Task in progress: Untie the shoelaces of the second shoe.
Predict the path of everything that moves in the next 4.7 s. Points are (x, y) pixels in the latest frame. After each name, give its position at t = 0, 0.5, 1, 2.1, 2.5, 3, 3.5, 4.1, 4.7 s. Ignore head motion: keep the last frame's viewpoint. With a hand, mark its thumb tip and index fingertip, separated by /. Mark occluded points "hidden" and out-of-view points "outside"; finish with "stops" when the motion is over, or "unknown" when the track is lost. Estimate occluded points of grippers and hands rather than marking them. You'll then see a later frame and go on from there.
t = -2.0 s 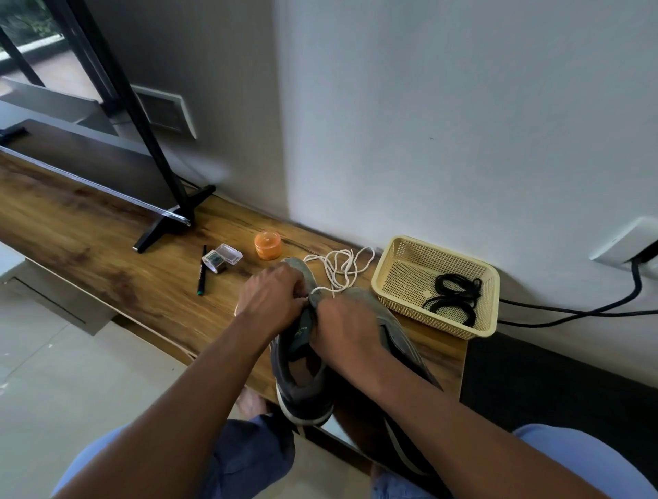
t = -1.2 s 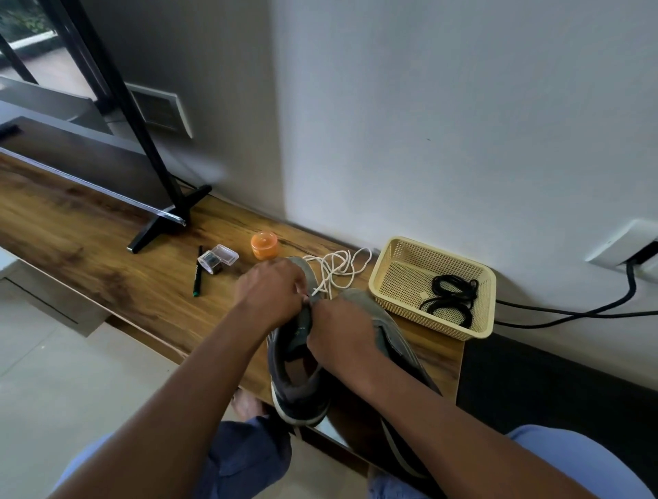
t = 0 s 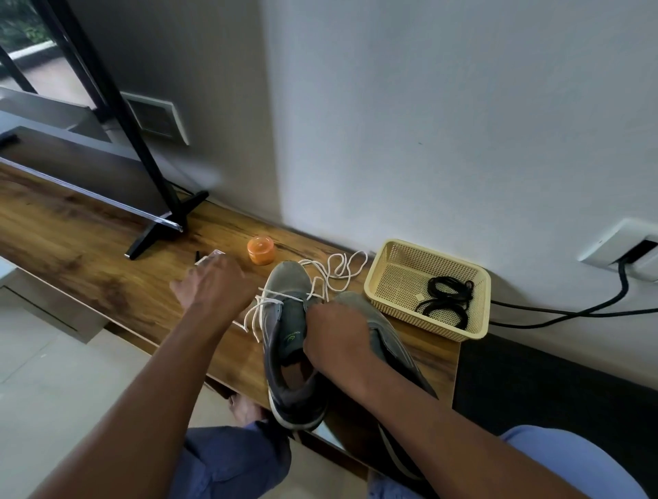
white shoelace: (263, 303) (304, 300) (300, 299) (305, 300) (270, 304) (260, 314) (208, 281) (202, 279) (287, 266)
left hand: (241, 274)/(240, 272) (293, 294)/(287, 293) (294, 297)/(295, 286) (294, 297)/(289, 295) (268, 268)/(269, 268) (264, 291)/(264, 290) (281, 320)/(267, 331) (275, 320)/(264, 336) (269, 314)/(264, 328)
right hand: (315, 321)/(312, 320) (317, 320)/(313, 318) (315, 319)/(312, 316) (315, 321)/(312, 316) (308, 321)/(307, 320) (316, 316)/(316, 319) (287, 309)/(283, 304) (280, 304)/(276, 309) (309, 262)/(308, 260)

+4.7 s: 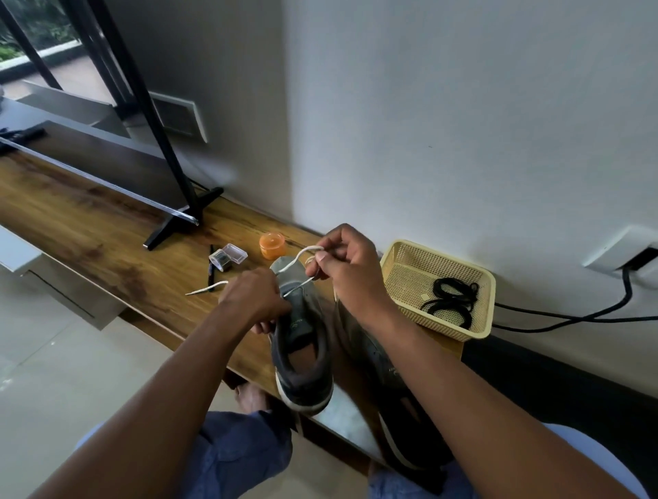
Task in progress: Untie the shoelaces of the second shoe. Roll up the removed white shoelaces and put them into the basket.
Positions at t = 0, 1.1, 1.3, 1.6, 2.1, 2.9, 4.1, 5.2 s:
white shoelace: (298, 259) (291, 285) (294, 292) (289, 307) (308, 307) (313, 342) (333, 216) (343, 239)
left hand: (279, 306)/(274, 319) (290, 293)/(282, 279) (284, 303)/(274, 288) (285, 311)/(277, 292) (279, 305)/(273, 310) (287, 301)/(285, 299) (330, 262)/(321, 246) (323, 259)/(334, 241)
right hand: (319, 256)/(319, 254) (294, 304)/(303, 303) (305, 297)/(311, 300) (293, 301)/(299, 298) (305, 282)/(297, 283) (323, 358)/(325, 356) (341, 196)/(340, 195) (343, 237)/(350, 240)

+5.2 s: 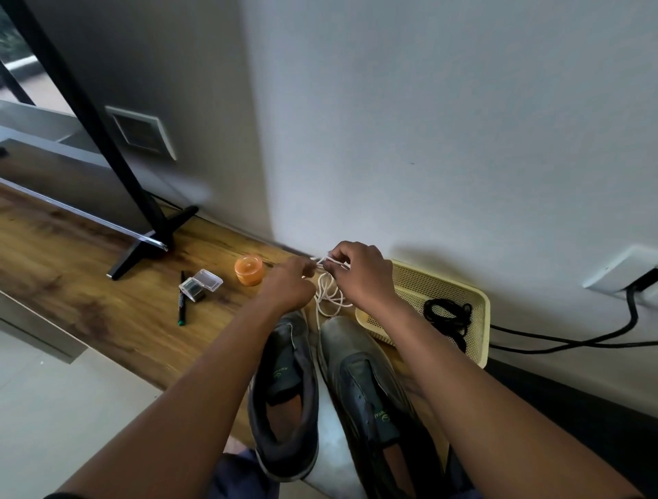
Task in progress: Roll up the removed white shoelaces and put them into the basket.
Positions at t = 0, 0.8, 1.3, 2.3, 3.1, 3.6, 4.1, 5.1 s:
white shoelace: (324, 263) (334, 274) (328, 277) (333, 262) (310, 306) (309, 265) (338, 253) (339, 274)
left hand: (302, 287)/(314, 264) (314, 285)/(322, 267) (299, 282)/(315, 265) (339, 266)/(339, 256) (335, 252)/(350, 238) (268, 252)/(264, 276) (321, 241)/(319, 272) (323, 253)/(314, 277)
right hand: (323, 262)/(331, 265) (353, 271)/(344, 263) (343, 284)/(337, 275) (337, 249)/(337, 263) (343, 247)/(336, 264) (355, 257)/(348, 275) (356, 259)/(346, 275) (357, 279)/(335, 291)

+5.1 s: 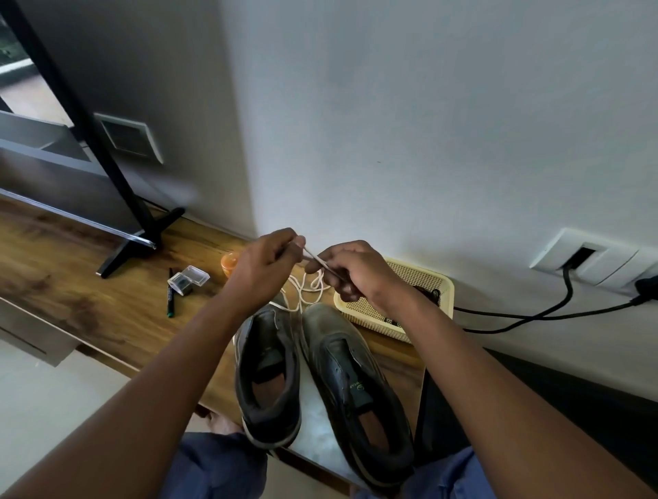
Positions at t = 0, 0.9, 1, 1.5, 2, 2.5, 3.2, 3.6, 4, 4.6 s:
white shoelace: (316, 259) (304, 251) (313, 253) (337, 237) (332, 248) (338, 248) (329, 244) (319, 250) (309, 249) (340, 247)
left hand: (300, 240)/(293, 262) (291, 228)/(285, 249) (285, 233)/(281, 258) (337, 264)/(327, 282) (311, 260)/(308, 275) (329, 263)/(330, 256) (325, 260)/(327, 253) (309, 264)/(310, 264) (296, 264)/(296, 262) (331, 260)/(321, 256)
right hand: (332, 263)/(313, 275) (312, 241)/(299, 272) (311, 236)/(295, 259) (335, 242)/(325, 247) (330, 218)/(318, 222) (334, 234)/(323, 234) (343, 221)/(316, 233) (328, 227)/(313, 242) (327, 263)/(331, 276) (328, 270)/(336, 268)

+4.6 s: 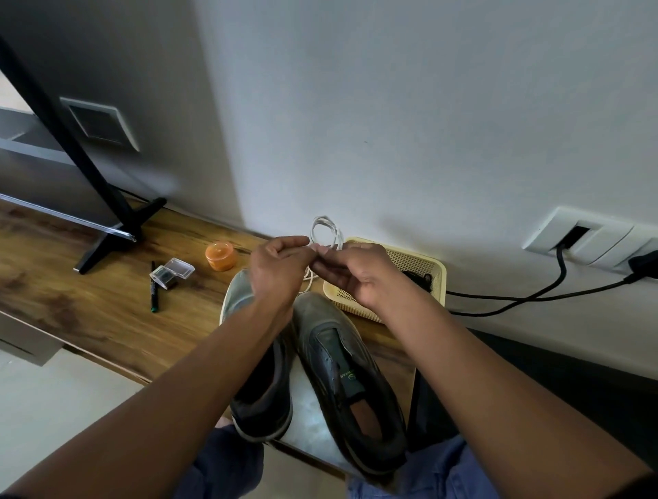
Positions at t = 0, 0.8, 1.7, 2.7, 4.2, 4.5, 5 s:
white shoelace: (326, 234) (353, 286) (351, 293) stops
white shoelace: (308, 279) (308, 279) (308, 279) (235, 255) (266, 247) (244, 231) (270, 264)
left hand: (318, 248)/(308, 244) (296, 256)/(293, 232) (281, 251)/(280, 229) (249, 251)/(263, 239) (257, 229)/(269, 233) (231, 252)/(239, 252) (302, 229)/(318, 217)
right hand: (315, 258)/(323, 256) (370, 298)/(372, 301) (375, 292)/(372, 290) (282, 289)/(290, 288) (315, 225)/(309, 242) (332, 200)/(318, 209) (309, 223)/(306, 237)

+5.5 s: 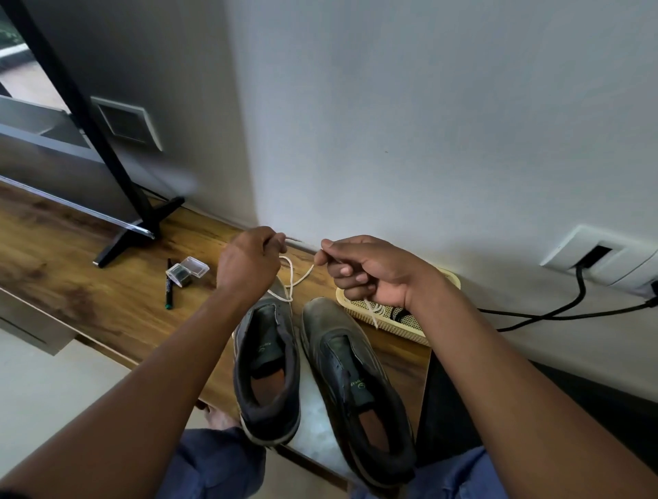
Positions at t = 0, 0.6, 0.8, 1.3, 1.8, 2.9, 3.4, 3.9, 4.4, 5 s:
white shoelace: (298, 262) (355, 245) (332, 251) (342, 232) (316, 251) (339, 238) (338, 255) (333, 265) (345, 294) (359, 299)
left hand: (277, 233)/(282, 249) (357, 291)/(349, 299) (324, 248)/(316, 263) (327, 268)/(321, 283) (285, 228)/(279, 247) (317, 250)/(318, 267) (326, 259)/(338, 243) (332, 261)/(329, 240) (346, 276)/(337, 270) (345, 286)/(346, 282)
right hand: (325, 246)/(319, 264) (353, 221)/(341, 207) (333, 253)/(320, 255) (342, 200)/(332, 203) (311, 224)/(298, 265) (341, 199)/(325, 212) (336, 222)/(315, 234) (330, 222)/(306, 240) (341, 211)/(304, 277) (338, 219)/(312, 304)

